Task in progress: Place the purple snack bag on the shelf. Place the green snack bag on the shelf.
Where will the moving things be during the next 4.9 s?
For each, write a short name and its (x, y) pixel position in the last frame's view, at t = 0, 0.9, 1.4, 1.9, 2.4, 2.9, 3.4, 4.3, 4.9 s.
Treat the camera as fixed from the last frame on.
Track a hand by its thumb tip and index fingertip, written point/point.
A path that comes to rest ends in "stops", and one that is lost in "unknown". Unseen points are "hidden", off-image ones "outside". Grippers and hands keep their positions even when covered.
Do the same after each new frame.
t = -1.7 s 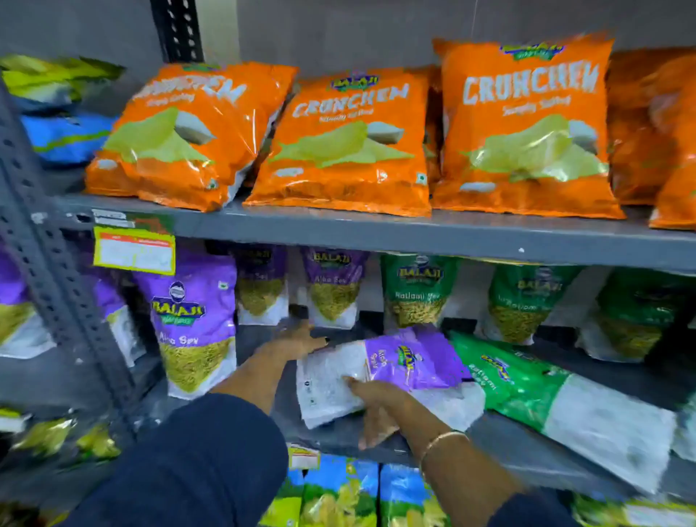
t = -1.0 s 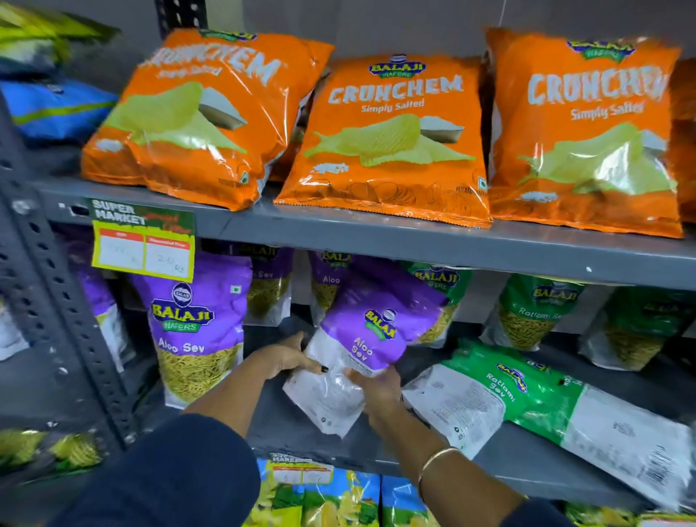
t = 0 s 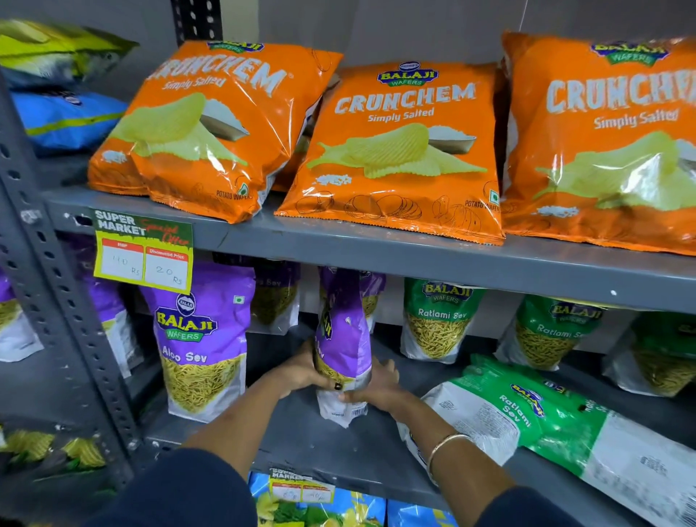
green Ratlami Sev snack bag: (489, 413) (489, 413) (474, 417) (481, 395) (458, 366) (460, 376) (473, 385) (479, 379) (479, 379)
green Ratlami Sev snack bag: (611, 448) (611, 448) (611, 448) (611, 448) (611, 448) (611, 448) (611, 448) (592, 444) (593, 452)
left hand: (336, 394)/(328, 343) (319, 390)/(311, 378) (435, 404)/(407, 392) (469, 419)/(428, 399) (448, 428)/(409, 373) (445, 429)/(435, 402) (444, 414)/(428, 364) (492, 469)/(472, 488) (612, 447)/(565, 454)
right hand: (334, 400)/(351, 360) (372, 381)/(382, 348) (484, 415)/(488, 448) (494, 423)/(500, 423) (490, 417)/(494, 380) (484, 451)/(491, 407) (503, 448)/(495, 396) (560, 412)/(561, 389) (614, 439)/(606, 424)

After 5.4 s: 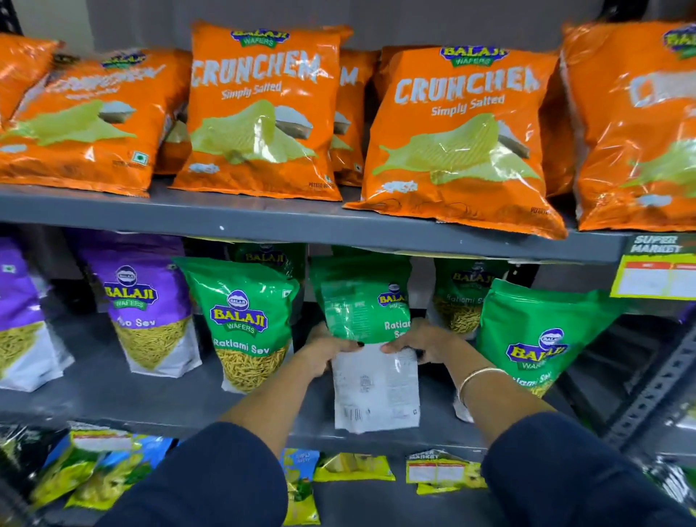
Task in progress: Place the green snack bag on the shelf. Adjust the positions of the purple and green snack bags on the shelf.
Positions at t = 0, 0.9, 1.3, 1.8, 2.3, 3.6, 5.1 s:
green Ratlami Sev snack bag: (244, 325) (244, 325) (244, 325) (244, 325) (244, 325) (244, 325) (223, 336)
green Ratlami Sev snack bag: (370, 342) (379, 333) (395, 329) (397, 329) (396, 330) (376, 342) (389, 343)
left hand: (363, 350)/(353, 331) (371, 357)/(358, 317) (372, 357)/(369, 326) (381, 352)/(372, 325) (383, 369)/(368, 327) (365, 392)/(340, 348) (223, 390)/(217, 345)
right hand: (381, 355)/(383, 343) (374, 380)/(397, 344) (415, 370)/(419, 346) (400, 366)/(420, 341) (401, 365)/(419, 341) (381, 403)/(398, 386) (234, 374)/(259, 344)

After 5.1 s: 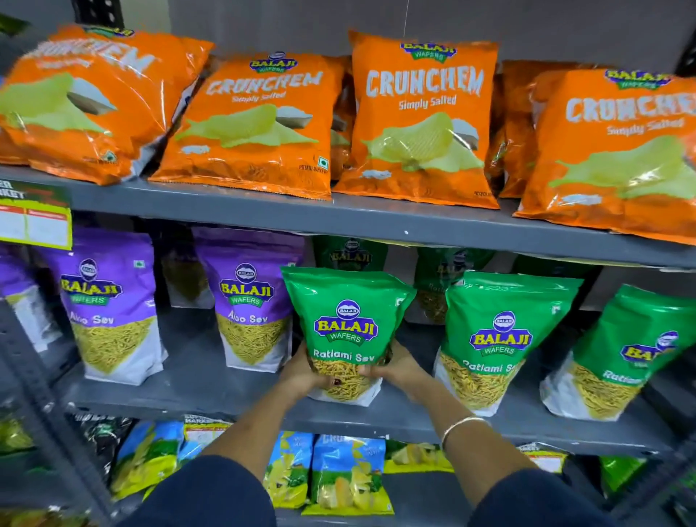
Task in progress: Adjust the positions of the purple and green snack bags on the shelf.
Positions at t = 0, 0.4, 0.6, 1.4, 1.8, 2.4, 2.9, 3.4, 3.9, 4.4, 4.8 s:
purple Aloo Sev snack bag: (251, 304) (251, 304) (251, 304) (222, 319) (216, 320) (232, 318) (229, 318) stops
left hand: (342, 386)/(316, 343) (346, 387)/(315, 346) (307, 392)/(269, 354) (222, 358)/(215, 330) (219, 365)/(203, 333) (229, 372)/(210, 342) (222, 373)/(203, 345) (242, 396)/(218, 367) (341, 378)/(309, 345) (348, 378)/(311, 346) (360, 416)/(340, 425)
right hand: (358, 372)/(367, 342) (367, 379)/(383, 371) (351, 416)/(376, 430) (225, 350)/(253, 320) (219, 258)/(234, 248) (247, 384)/(275, 355) (239, 373)/(267, 350) (317, 421)/(328, 429) (358, 356)/(389, 335) (348, 271)/(357, 267) (416, 392)/(433, 387)

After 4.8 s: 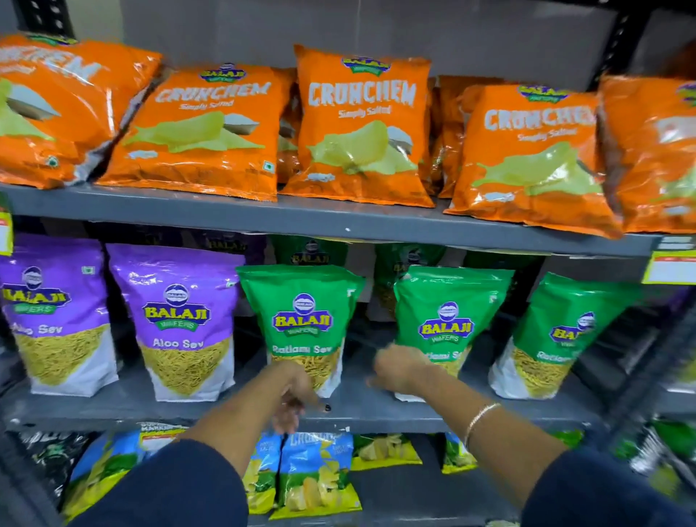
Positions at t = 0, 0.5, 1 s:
green Ratlami Sev snack bag: (446, 331) (431, 331) (439, 330)
left hand: (323, 409)/(302, 418) (426, 375)/(386, 339) (431, 371)/(386, 343)
right hand: (373, 381)/(390, 376) (443, 370)/(451, 339) (452, 274)/(452, 258)

